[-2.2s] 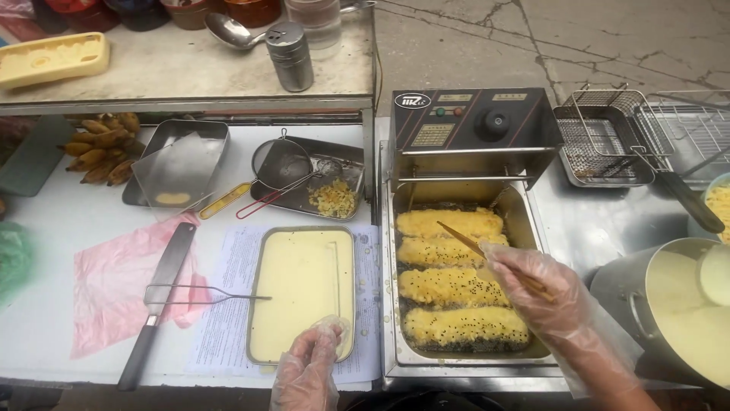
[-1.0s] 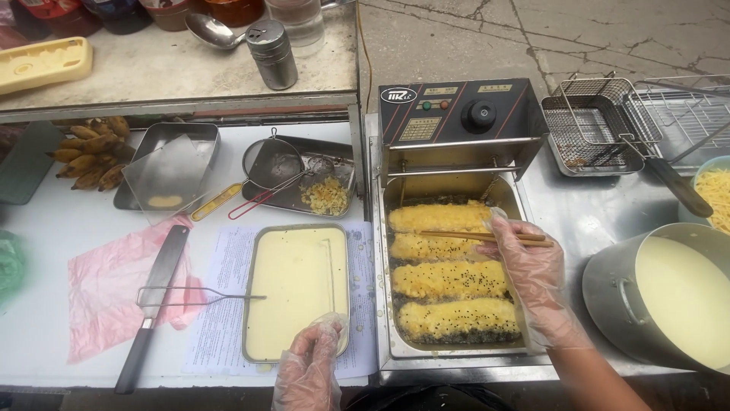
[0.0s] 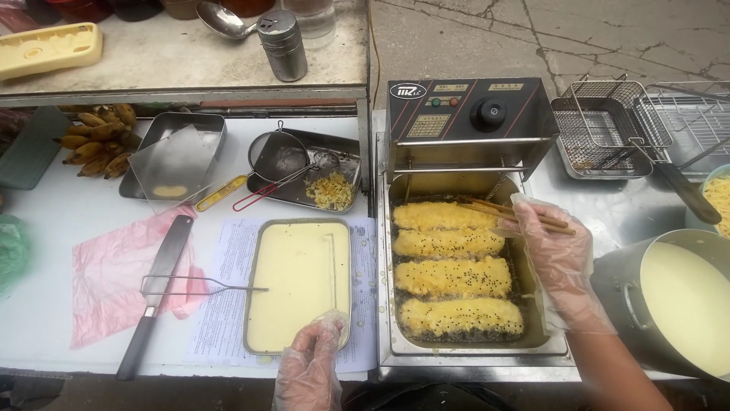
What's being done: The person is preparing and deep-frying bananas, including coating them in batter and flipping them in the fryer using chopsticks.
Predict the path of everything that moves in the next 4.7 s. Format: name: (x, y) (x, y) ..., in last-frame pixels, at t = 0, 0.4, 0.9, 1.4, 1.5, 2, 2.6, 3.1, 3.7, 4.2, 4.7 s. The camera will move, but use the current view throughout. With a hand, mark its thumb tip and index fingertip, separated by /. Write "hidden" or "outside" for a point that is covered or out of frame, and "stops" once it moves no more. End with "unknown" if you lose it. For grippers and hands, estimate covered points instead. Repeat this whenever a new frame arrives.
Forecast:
wooden chopsticks: (516, 216) (534, 209) (530, 220) (509, 211) (502, 206) (508, 221) (484, 288) (486, 260) (510, 244) (501, 253) (516, 245)
left hand: (329, 328)/(335, 321) (326, 331)/(329, 325) (329, 329)/(333, 323) (335, 327)/(338, 321) (337, 327)/(341, 321) (335, 328)/(339, 320) (348, 327)/(350, 321) stops
right hand: (517, 207)/(518, 208) (539, 193)/(535, 203) (534, 203)/(529, 212) (512, 199)/(508, 202) (502, 195)/(500, 201) (510, 213)/(506, 210) (470, 281)/(480, 303) (513, 245)/(494, 243) (510, 252)/(498, 242) (495, 262)/(483, 256) (517, 249)/(505, 233)

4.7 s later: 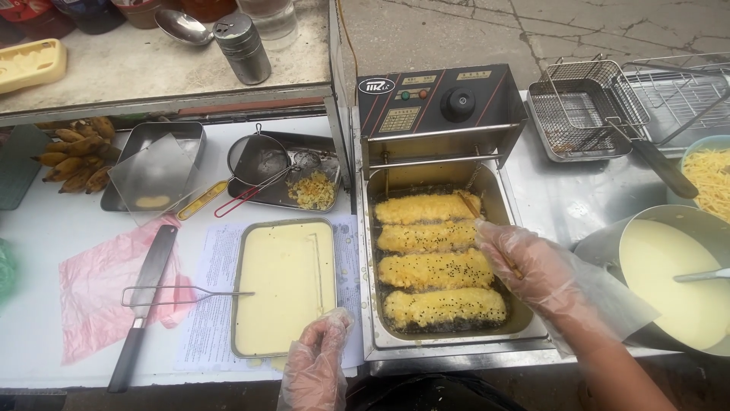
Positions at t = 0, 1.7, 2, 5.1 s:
wooden chopsticks: (488, 233) (453, 274) (505, 280) (471, 266)
right hand: (488, 238)/(478, 222) (440, 268)/(444, 284) (502, 303)/(494, 284) (489, 266)/(460, 268)

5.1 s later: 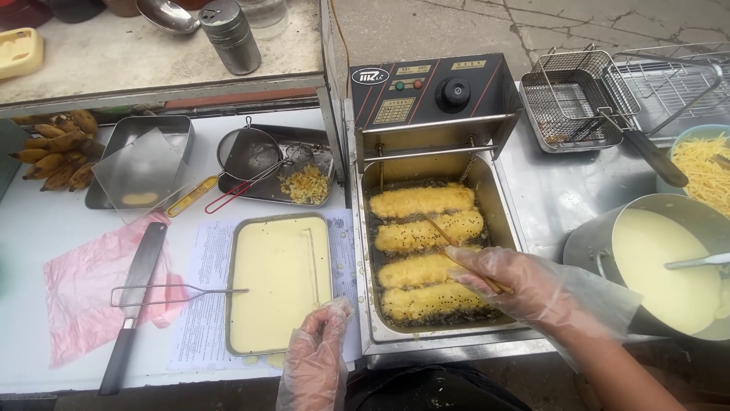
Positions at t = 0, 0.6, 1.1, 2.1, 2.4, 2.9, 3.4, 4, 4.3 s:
wooden chopsticks: (467, 255) (496, 225) (477, 251) (484, 207) (478, 204) (479, 207) (478, 218) (457, 213) (456, 213)
right hand: (485, 254)/(456, 257) (493, 238)/(488, 219) (474, 263)/(463, 253) (483, 214)/(478, 200) (476, 216)/(473, 197) (478, 218)/(470, 206) (474, 228)/(464, 214) (448, 224)/(438, 217) (454, 211)/(443, 209)

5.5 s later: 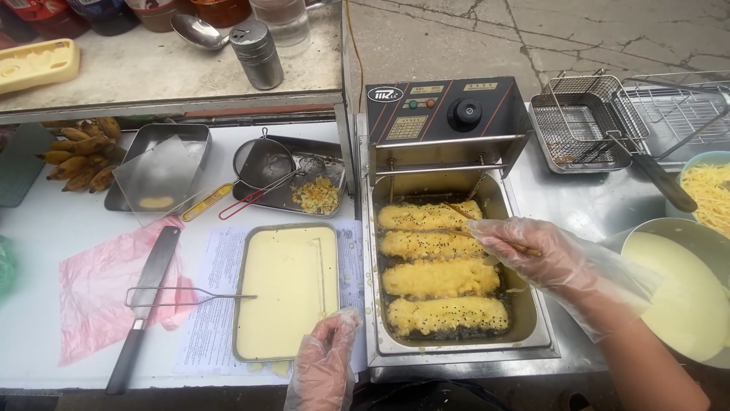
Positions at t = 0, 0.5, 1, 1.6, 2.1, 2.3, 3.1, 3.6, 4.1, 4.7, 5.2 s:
wooden chopsticks: (490, 229) (481, 221) (497, 203) (531, 278) (499, 296) (522, 287) (546, 327) (561, 300) (570, 298) (551, 293) (499, 265)
left hand: (350, 325)/(352, 318) (347, 330)/(350, 323) (343, 328)/(346, 321) (349, 324)/(352, 320) (362, 316)/(366, 320) (362, 315)/(367, 316) (350, 319)/(351, 313) (354, 312)/(358, 310) (351, 321)/(353, 314) (347, 324)/(349, 320) (348, 325)/(349, 326)
right hand: (490, 242)/(478, 226) (475, 222)/(465, 225) (501, 195)/(487, 194) (534, 286)/(520, 265) (500, 316)/(494, 314) (519, 285)/(499, 287) (550, 345)/(542, 340) (556, 281)/(542, 296) (578, 279)/(562, 296) (552, 292)/(540, 280) (494, 271)/(497, 264)

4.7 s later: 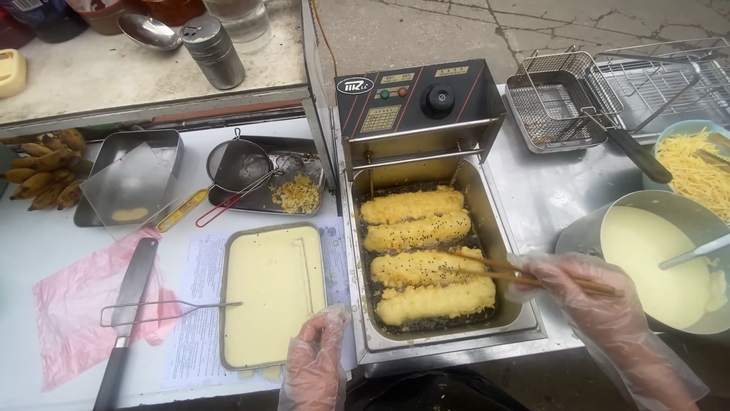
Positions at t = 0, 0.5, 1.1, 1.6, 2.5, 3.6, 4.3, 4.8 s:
wooden chopsticks: (534, 275) (482, 252) (477, 228) (433, 251) (403, 235) (400, 214) (382, 201) (406, 236)
left hand: (335, 323)/(338, 318) (336, 324)/(338, 324) (339, 326)/(339, 320) (334, 324)/(336, 318) (331, 325)/(334, 319) (318, 334)/(319, 326) (312, 334)/(314, 325) (320, 330)/(323, 323)
right hand: (534, 275)/(522, 264) (477, 258)/(478, 251) (491, 232)/(476, 237) (446, 257)/(441, 272) (399, 241)/(395, 227) (403, 211)/(396, 203) (376, 205)/(378, 197) (399, 233)/(395, 222)

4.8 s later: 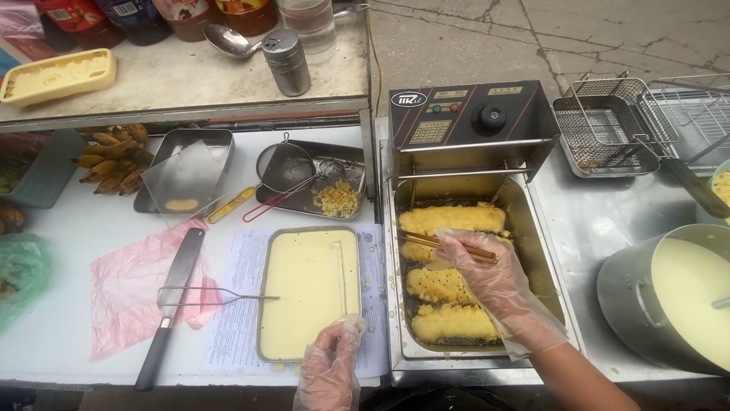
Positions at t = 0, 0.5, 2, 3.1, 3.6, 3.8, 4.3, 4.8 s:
left hand: (351, 331)/(354, 325) (350, 334)/(351, 328) (357, 332)/(361, 327) (360, 339)/(362, 332) stops
right hand: (442, 242)/(437, 232) (447, 237)/(438, 229) (443, 247)/(437, 238) (443, 248)/(436, 235) (447, 239)/(440, 228) (461, 240)/(443, 234) (444, 247)/(441, 235) (442, 232)/(436, 220)

